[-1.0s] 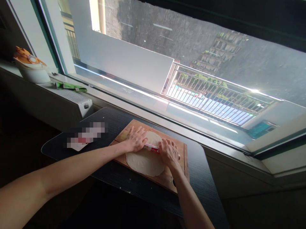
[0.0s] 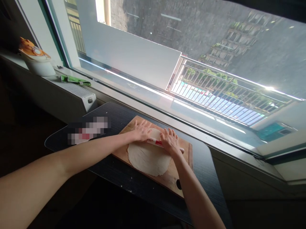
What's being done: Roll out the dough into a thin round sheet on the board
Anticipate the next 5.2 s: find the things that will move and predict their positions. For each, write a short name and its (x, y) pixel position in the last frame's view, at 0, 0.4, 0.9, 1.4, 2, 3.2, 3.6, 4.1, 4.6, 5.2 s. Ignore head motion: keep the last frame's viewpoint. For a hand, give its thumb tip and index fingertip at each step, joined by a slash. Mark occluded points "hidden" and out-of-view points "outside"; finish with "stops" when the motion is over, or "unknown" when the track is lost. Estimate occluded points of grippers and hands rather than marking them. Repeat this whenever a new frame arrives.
left hand: (152, 134)/(153, 128) (151, 138)/(152, 130) (152, 135)/(152, 127) (153, 133)/(152, 127) (152, 127)/(150, 121) (151, 131)/(150, 123) (152, 134)/(151, 125) (152, 131)/(151, 123) (152, 131)/(151, 123) (153, 125)/(151, 120)
right hand: (161, 135)/(163, 131) (160, 138)/(162, 133) (160, 136)/(161, 132) (160, 134)/(161, 131) (160, 130)/(162, 127) (160, 135)/(161, 130) (159, 136)/(160, 132) (159, 133)/(161, 130) (159, 133)/(161, 130) (161, 129)/(162, 127)

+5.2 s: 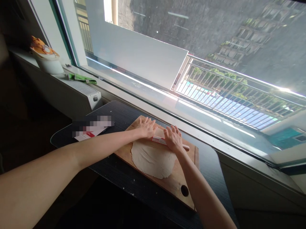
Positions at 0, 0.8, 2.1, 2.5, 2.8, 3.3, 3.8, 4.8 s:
wooden rolling pin with red label: (166, 141) (166, 137) (167, 137) (167, 137) (165, 136) (188, 155) stops
left hand: (157, 126)/(155, 120) (157, 128)/(157, 122) (158, 126)/(156, 121) (159, 127)/(157, 121) (147, 117)/(149, 115) (141, 149)/(146, 149) (147, 158)/(152, 150) (148, 158)/(149, 149)
right hand: (166, 130)/(166, 127) (168, 130)/(167, 129) (167, 130)/(168, 128) (168, 131)/(168, 129) (165, 127)/(164, 131) (184, 142)/(181, 147) (171, 132)/(171, 133) (166, 134)/(168, 133)

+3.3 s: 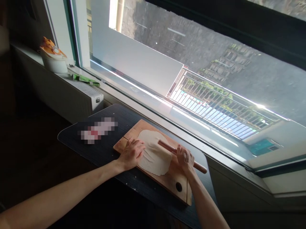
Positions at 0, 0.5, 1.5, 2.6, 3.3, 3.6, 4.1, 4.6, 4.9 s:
wooden rolling pin with red label: (182, 156) (182, 158) (182, 157) (181, 163) (181, 155) (180, 159) (180, 157) (181, 158) (180, 160)
left hand: (142, 149)/(146, 149) (147, 158)/(151, 151) stops
right hand: (178, 144)/(176, 149) (168, 135)/(167, 137) (163, 137)/(165, 136) (160, 140)/(159, 136) (162, 136)/(162, 133) (159, 139)/(158, 134) stops

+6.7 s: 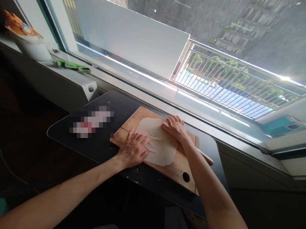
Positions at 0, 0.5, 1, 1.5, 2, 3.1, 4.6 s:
right hand: (163, 123)/(164, 120) (162, 124)/(163, 121) (162, 125)/(161, 123) (161, 126)/(160, 122) (160, 126)/(160, 122) (172, 121)/(173, 127) (164, 117)/(164, 117)

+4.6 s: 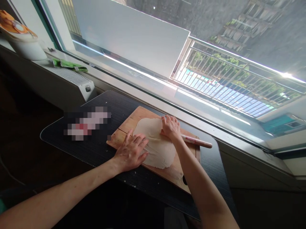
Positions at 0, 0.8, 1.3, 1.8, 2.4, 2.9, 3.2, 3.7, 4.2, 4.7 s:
right hand: (163, 118)/(163, 117) (164, 116)/(164, 115) (163, 115)/(164, 115) (162, 115)/(164, 113) (163, 112)/(165, 111) (161, 116)/(163, 113) (158, 122)/(159, 118) (158, 123)/(159, 119) (157, 124)/(158, 121) (157, 122)/(158, 121)

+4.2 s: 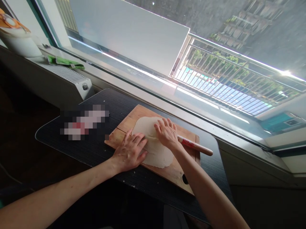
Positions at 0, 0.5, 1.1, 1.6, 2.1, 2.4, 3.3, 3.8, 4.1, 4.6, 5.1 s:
wooden rolling pin with red label: (184, 141) (184, 140) (184, 143) (184, 143) (184, 144) (184, 131) (194, 138) (199, 144) stops
flat sheet of pale dough: (153, 142) (153, 142) (153, 142) (153, 142) (153, 142) (153, 142) (154, 143) (153, 144) (154, 143) (150, 140) (138, 136)
left hand: (146, 150)/(148, 141) (146, 150)/(148, 140) (146, 150)/(148, 141) (146, 150)/(148, 140) (146, 150)/(148, 141) (145, 150)/(148, 140) (173, 165)/(172, 162) (146, 133)/(140, 131) (141, 134)/(136, 131) (136, 120)/(135, 120) (160, 140)/(157, 136)
right hand: (156, 123)/(158, 119) (157, 120)/(157, 119) (156, 123)/(157, 119) (157, 124)/(158, 119) (155, 125)/(157, 120) (168, 108)/(167, 110) (193, 127)/(189, 134) (195, 131)/(193, 136) (192, 131)/(191, 135) stops

